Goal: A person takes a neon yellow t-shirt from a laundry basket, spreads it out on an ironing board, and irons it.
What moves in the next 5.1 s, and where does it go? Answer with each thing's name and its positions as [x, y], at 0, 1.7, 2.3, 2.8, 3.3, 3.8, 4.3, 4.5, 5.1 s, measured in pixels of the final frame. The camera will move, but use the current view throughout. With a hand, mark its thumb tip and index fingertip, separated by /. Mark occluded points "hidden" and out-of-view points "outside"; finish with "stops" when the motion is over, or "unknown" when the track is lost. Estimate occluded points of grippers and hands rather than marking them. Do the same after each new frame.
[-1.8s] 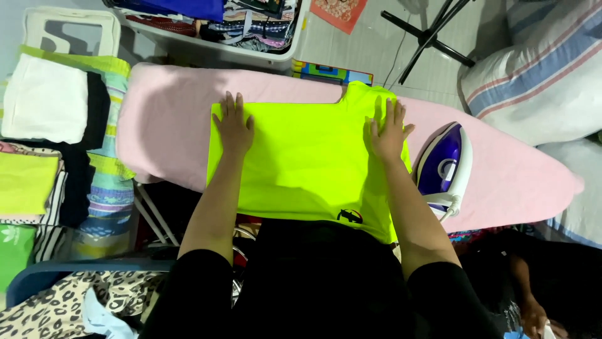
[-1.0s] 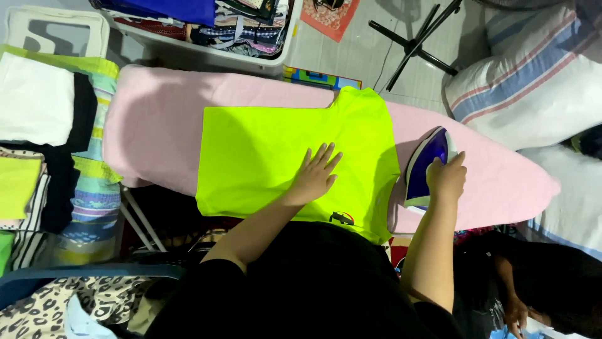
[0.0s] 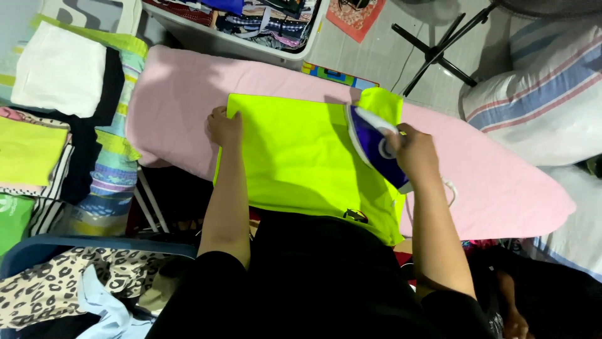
neon yellow t-shirt: [312, 158] [305, 144] [315, 162] [310, 164] [310, 164] [304, 162] stops
purple and white iron: [380, 147] [355, 137] [352, 148] [318, 133] [297, 120] [282, 117] [276, 114] stops
left hand: [238, 114]/[225, 110] [174, 68]/[202, 36] [242, 109]/[228, 101] [240, 102]/[234, 103] [239, 98]/[236, 97] [235, 95]/[233, 93] [219, 95]/[221, 95] [226, 109]/[217, 111] [226, 152]/[208, 146]
right hand: [391, 132]/[397, 131] [554, 208]/[533, 145] [357, 140]/[372, 149] [308, 127]/[323, 124] [284, 116]/[297, 111] [266, 112]/[280, 109] [259, 106]/[276, 102] [257, 103]/[276, 99] [249, 103]/[268, 102]

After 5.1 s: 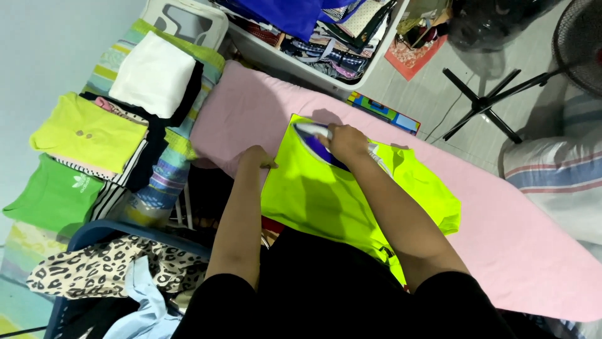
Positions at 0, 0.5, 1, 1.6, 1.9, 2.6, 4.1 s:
purple and white iron: [332, 147] [326, 162] [326, 165] [320, 169] [319, 161] [324, 143] [362, 159]
left hand: [278, 170]/[261, 161] [271, 169]/[265, 168] [271, 170]/[262, 162] [272, 173]/[265, 165] [269, 173]/[264, 163] [270, 171]/[263, 165] [299, 123]/[293, 120]
right hand: [316, 135]/[331, 134] [314, 153]/[326, 149] [313, 157]/[327, 154] [310, 168]/[318, 161] [305, 153]/[317, 150] [313, 130]/[331, 130] [352, 152]/[366, 152]

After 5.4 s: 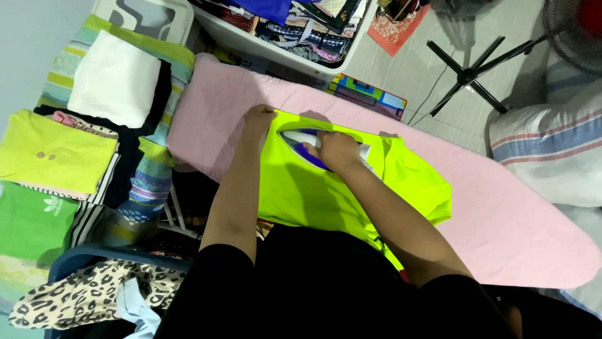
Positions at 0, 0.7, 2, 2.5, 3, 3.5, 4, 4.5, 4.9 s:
neon yellow t-shirt: [337, 184] [337, 186] [338, 187] [339, 183] [337, 181] [340, 183] [348, 189] stops
purple and white iron: [320, 150] [306, 175] [335, 158] [324, 143] [322, 147] [350, 188] [494, 225] [514, 235] [515, 236]
left hand: [277, 116]/[276, 112] [276, 113]/[275, 111] [284, 112]/[278, 114] [276, 112]/[274, 109] [275, 114]/[274, 111] [277, 116]/[277, 113] [269, 129]/[263, 122] [273, 147]/[264, 151] [278, 157]/[260, 158]
right hand: [306, 145]/[320, 142] [292, 183]/[301, 171] [325, 150]/[342, 152] [310, 136]/[327, 134] [303, 147]/[316, 140] [341, 182]/[353, 177] [516, 214]/[515, 240] [515, 221]/[523, 220] [436, 198]/[453, 197]

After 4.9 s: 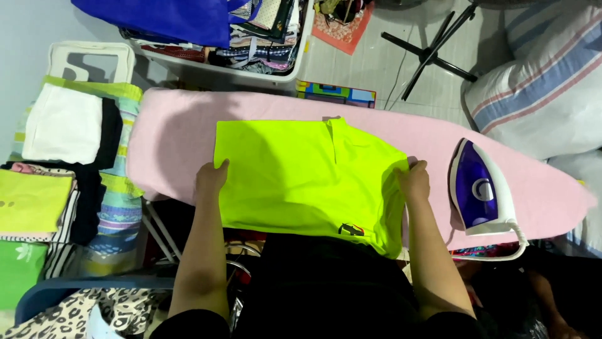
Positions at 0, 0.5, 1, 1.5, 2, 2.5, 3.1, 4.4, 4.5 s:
neon yellow t-shirt: [310, 179] [308, 181] [299, 194] [299, 193] [306, 192] [313, 190] [311, 189] stops
left hand: [228, 162]/[215, 168] [221, 186]/[212, 187] [210, 204]/[199, 200] [286, 172]/[301, 153] [353, 141]/[348, 136] [355, 130]/[345, 131] [346, 128]/[336, 120] [219, 160]/[205, 154] [217, 159]/[201, 158]
right hand: [397, 170]/[415, 166] [399, 182]/[402, 183] [385, 214]/[397, 204] [383, 198]/[384, 183] [400, 166]/[395, 166] [370, 160]/[380, 139] [393, 129]/[399, 123] [409, 214]/[413, 216] [401, 209]/[406, 216]

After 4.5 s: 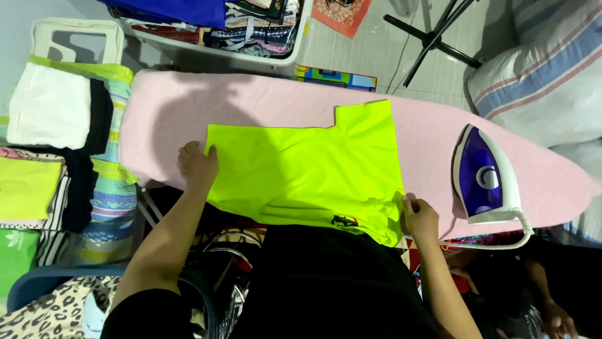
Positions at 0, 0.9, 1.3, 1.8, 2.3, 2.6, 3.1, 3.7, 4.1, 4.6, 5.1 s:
purple and white iron: [485, 176] [485, 176] [485, 176] [485, 176] [485, 176] [485, 176] [485, 176] [483, 176] [477, 176] [379, 182] [374, 179]
left hand: [213, 146]/[197, 145] [205, 197]/[195, 192] [202, 202]/[196, 197] [291, 157]/[292, 136] [232, 132]/[230, 127] [239, 131]/[241, 115] [322, 187]/[334, 162] [374, 179]/[387, 162] [377, 148]/[387, 144] [351, 127]/[358, 94] [329, 136]/[327, 132]
right hand: [402, 198]/[407, 205] [389, 215]/[395, 214] [394, 236]/[402, 233] [361, 178]/[374, 154] [368, 175]/[385, 153] [384, 172]/[405, 149] [375, 185]/[385, 159] [502, 161]/[505, 160] [480, 159]/[491, 179] [377, 189]/[382, 178] [367, 181]/[375, 165]

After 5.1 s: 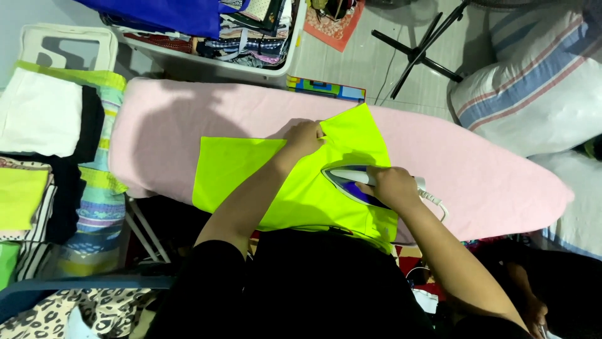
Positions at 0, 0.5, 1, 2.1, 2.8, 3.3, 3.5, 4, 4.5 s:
purple and white iron: [369, 186] [367, 177] [355, 175] [318, 171] [295, 162] [294, 164] [325, 169] [369, 182] [419, 191]
left hand: [323, 145]/[321, 141] [315, 139]/[314, 136] [269, 142]/[266, 139] [207, 144]/[201, 141] [202, 137]/[200, 138] stops
right hand: [362, 188]/[369, 173] [361, 174]/[372, 161] [352, 178]/[358, 168] [304, 174]/[313, 161] [277, 159]/[293, 150] [278, 162]/[289, 153] [313, 163]/[327, 152] [362, 174]/[377, 164] [414, 181]/[429, 176]

